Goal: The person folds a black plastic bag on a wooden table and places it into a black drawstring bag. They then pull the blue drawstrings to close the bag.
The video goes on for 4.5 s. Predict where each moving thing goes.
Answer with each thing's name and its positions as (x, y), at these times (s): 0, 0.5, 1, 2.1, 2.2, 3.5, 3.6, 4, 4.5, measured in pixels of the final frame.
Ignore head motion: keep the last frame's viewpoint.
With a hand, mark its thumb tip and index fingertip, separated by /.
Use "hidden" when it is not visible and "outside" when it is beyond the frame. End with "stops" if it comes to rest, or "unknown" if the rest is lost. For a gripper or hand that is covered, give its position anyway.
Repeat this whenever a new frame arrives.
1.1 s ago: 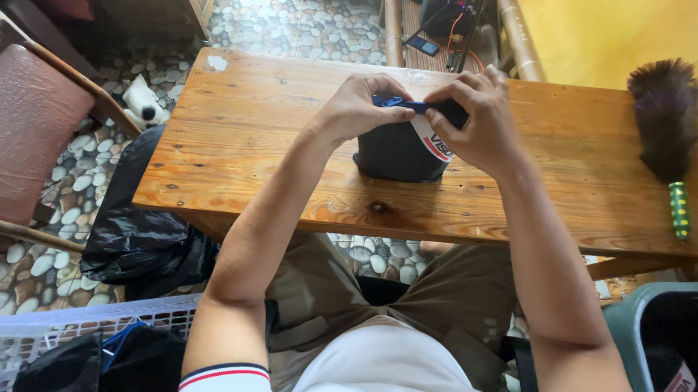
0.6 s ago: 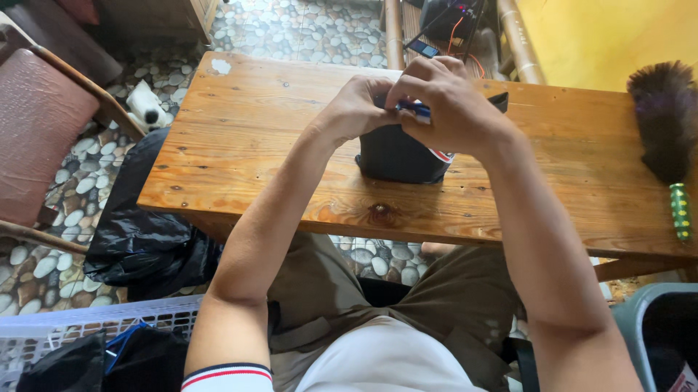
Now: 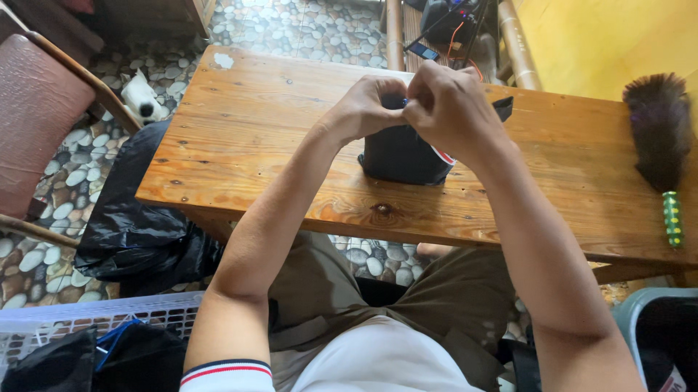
left hand: (416, 115)/(416, 107) (419, 116)/(419, 105) (411, 115)/(407, 100) (440, 116)/(436, 107) (442, 113)/(433, 111) (440, 118)/(433, 109) (436, 119)/(441, 93) (443, 112)/(438, 104) (440, 113)/(438, 101)
right hand: (413, 106)/(413, 100) (418, 99)/(411, 90) (448, 100)/(454, 83) (449, 124)/(450, 102) (449, 125)/(451, 109) (450, 120)/(455, 109) (450, 120)/(454, 110) (449, 117)/(454, 111) (447, 113)/(447, 105)

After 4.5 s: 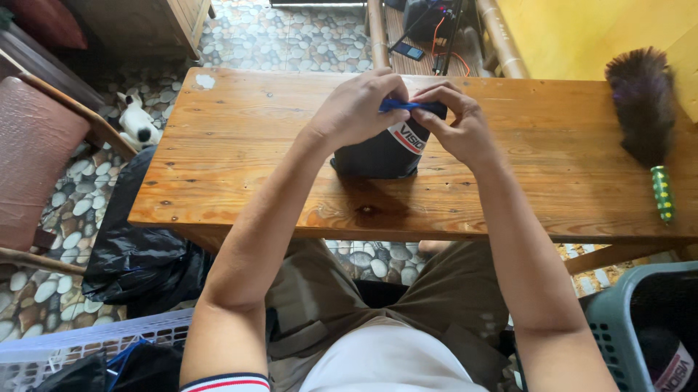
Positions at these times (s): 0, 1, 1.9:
left hand: (407, 113)/(403, 102) (385, 107)/(405, 105) (377, 102)/(395, 94)

